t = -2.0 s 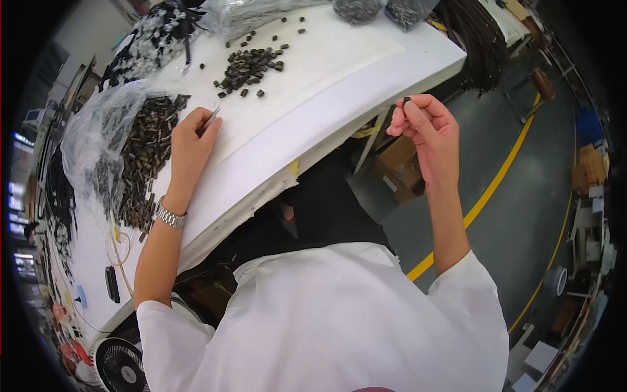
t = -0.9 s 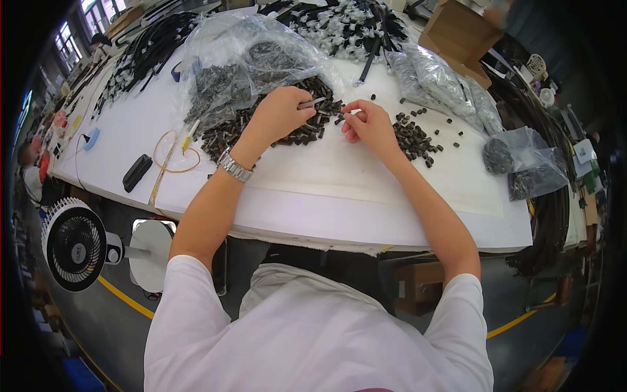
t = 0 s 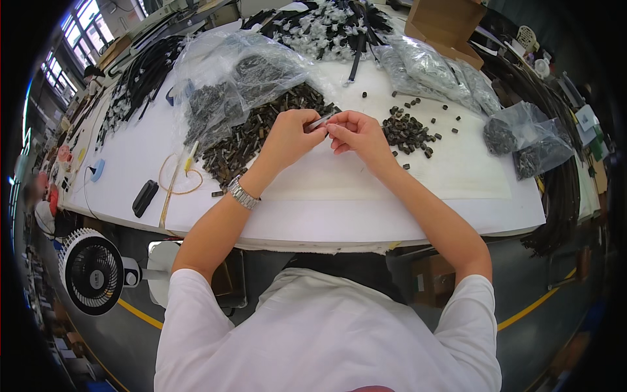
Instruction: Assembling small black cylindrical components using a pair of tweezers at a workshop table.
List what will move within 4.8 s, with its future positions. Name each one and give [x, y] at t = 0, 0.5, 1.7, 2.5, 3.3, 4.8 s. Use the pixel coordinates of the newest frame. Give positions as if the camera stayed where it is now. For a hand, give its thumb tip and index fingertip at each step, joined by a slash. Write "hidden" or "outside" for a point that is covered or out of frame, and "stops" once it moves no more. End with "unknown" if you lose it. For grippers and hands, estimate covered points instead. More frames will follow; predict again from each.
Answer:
metal tweezers with yellow end: [318, 122] [324, 122] [324, 130] [325, 141] [318, 126] [300, 115]
small black fabric loop: [326, 126] [333, 127] [330, 133] [331, 132] [339, 147] [334, 127]
left hand: [323, 129]/[314, 133] [330, 138]/[328, 139] [324, 135]/[316, 137] [323, 132]/[321, 129] [336, 150]/[333, 148] [325, 122]/[329, 125]
right hand: [333, 125]/[330, 126] [340, 127]/[337, 131] [337, 128]/[336, 135] [336, 131]/[333, 131] [342, 150]/[346, 149] [341, 129]/[343, 124]

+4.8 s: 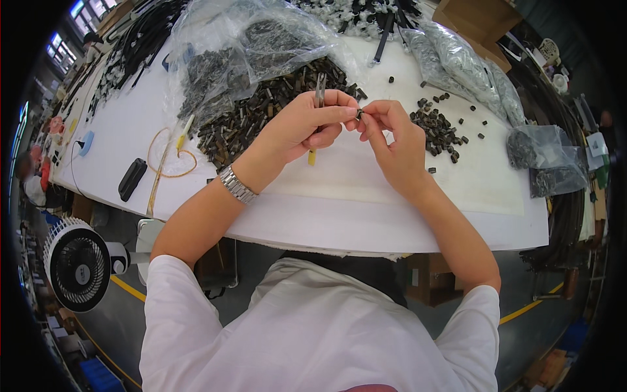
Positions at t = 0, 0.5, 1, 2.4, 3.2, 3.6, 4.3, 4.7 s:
metal tweezers with yellow end: [320, 95] [327, 93] [343, 122] [344, 103] [354, 129] [352, 126] [361, 119] [345, 140]
small black fabric loop: [359, 114] [358, 112] [361, 117] [374, 108] [370, 120] [364, 120] [369, 120] [359, 143]
left hand: [350, 108]/[353, 110] [355, 118]/[353, 108] [356, 123]/[350, 112] [345, 110]/[347, 110] [355, 137]/[357, 134] [355, 135]/[359, 135] [347, 125]/[351, 123] [337, 137]/[335, 139]
right hand: [366, 118]/[369, 112] [366, 120]/[365, 108] [363, 124]/[360, 118] [379, 113]/[380, 111] [372, 130]/[378, 122] [368, 129]/[373, 120] [368, 127]/[374, 116] [367, 146]/[357, 137]

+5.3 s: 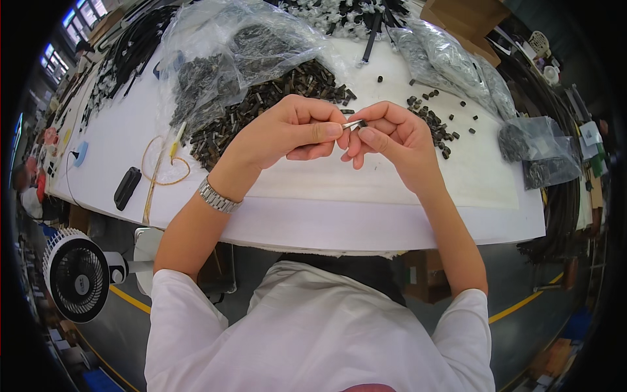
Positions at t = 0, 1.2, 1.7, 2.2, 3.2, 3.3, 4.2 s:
metal tweezers with yellow end: [348, 125] [311, 101] [325, 112] [325, 115] [326, 109] [326, 110] [352, 108]
small black fabric loop: [348, 111] [349, 110] [343, 110] [336, 125] [341, 122] [341, 123] [354, 116]
left hand: [346, 128]/[342, 146] [320, 106]/[312, 102] [335, 116]/[330, 110] [331, 130]/[327, 118] [341, 125]/[344, 117] [341, 125]/[344, 117] [345, 122]/[336, 122]
right hand: [368, 128]/[357, 123] [352, 114]/[349, 103] [346, 107]/[344, 111] [343, 119]/[334, 120] [356, 123]/[348, 128] [355, 124]/[347, 129] [355, 113]/[357, 126]

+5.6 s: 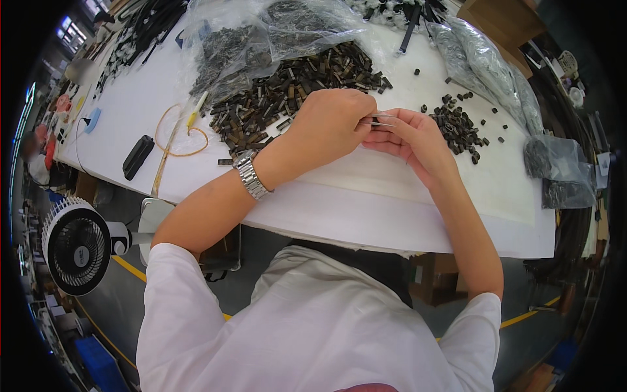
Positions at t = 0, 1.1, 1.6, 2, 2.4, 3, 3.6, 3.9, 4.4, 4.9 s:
metal tweezers with yellow end: [377, 120] [370, 105] [349, 82] [338, 87] [353, 90] [348, 87] [370, 101] [371, 111] [371, 109] [369, 115]
small black fabric loop: [374, 121] [381, 127] [380, 95] [383, 105] [377, 97] [375, 105] [393, 100] [389, 102] [379, 106] [380, 116]
left hand: [365, 119]/[365, 116] [379, 133]/[370, 127] [376, 101]/[371, 100] [375, 101]/[384, 98] [371, 102]/[369, 94] [368, 103]/[366, 100] [374, 114]/[377, 114] [374, 121]/[376, 117] [368, 112]/[366, 113] [356, 111]/[356, 114]
right hand: [384, 115]/[373, 120] [388, 129]/[386, 128] [384, 101]/[388, 100] [392, 109]/[389, 96] [382, 107]/[380, 96] [382, 110]/[377, 104] [395, 106]/[397, 105] [390, 110]/[395, 107] [379, 113]/[387, 104] [381, 120]/[380, 110]

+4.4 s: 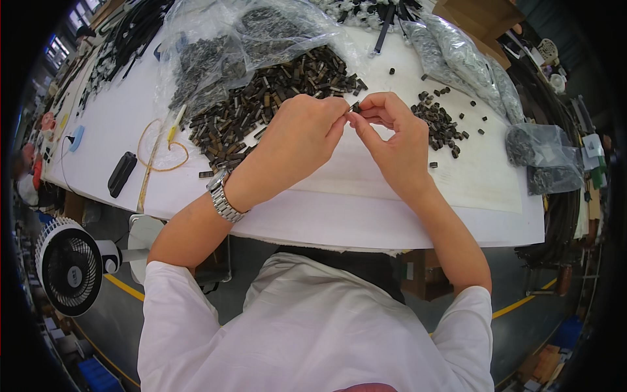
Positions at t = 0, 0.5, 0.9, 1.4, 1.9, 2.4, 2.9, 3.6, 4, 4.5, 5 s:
metal tweezers with yellow end: [348, 112] [346, 118] [346, 147] [355, 115] [359, 111] [349, 122] [333, 104] [342, 116] [329, 96] [334, 93] [329, 102]
small black fabric loop: [356, 108] [357, 118] [358, 151] [367, 113] [367, 111] [361, 118] [357, 117] [354, 122] [351, 118] [356, 112] [354, 108]
left hand: [344, 115]/[343, 116] [333, 115]/[333, 117] [335, 150]/[327, 157] [353, 119]/[345, 139] [354, 110]/[351, 132] [345, 126]/[341, 131] [344, 115]/[341, 112] [346, 122]/[340, 113] [348, 117]/[344, 120] [352, 108]/[349, 112] [346, 108]/[343, 104]
right hand: [356, 115]/[363, 105] [359, 122]/[357, 112] [364, 152]/[351, 138] [378, 116]/[365, 104] [370, 117]/[365, 108] [375, 117]/[362, 114] [371, 116]/[360, 112] [364, 117]/[355, 114] [364, 114]/[352, 113] [367, 113]/[359, 108] [366, 112]/[356, 109]

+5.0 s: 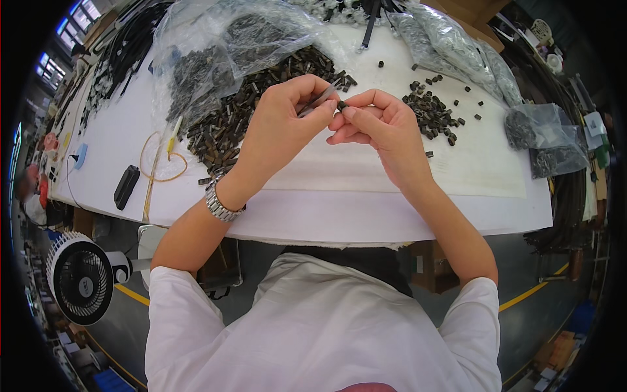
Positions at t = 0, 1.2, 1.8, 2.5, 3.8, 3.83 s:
metal tweezers with yellow end: [315, 101] [311, 91] [324, 79] [256, 279] hidden hidden
left hand: [332, 105]/[330, 102] [331, 113]/[328, 112] [331, 82]/[320, 90] [261, 279]/[264, 282] [337, 245]/[338, 242] [336, 249]/[336, 246]
right hand: [353, 108]/[343, 106] [350, 114]/[341, 114] [335, 121]/[324, 135] [288, 182]/[275, 169] [295, 228]/[278, 214] [296, 227]/[277, 214]

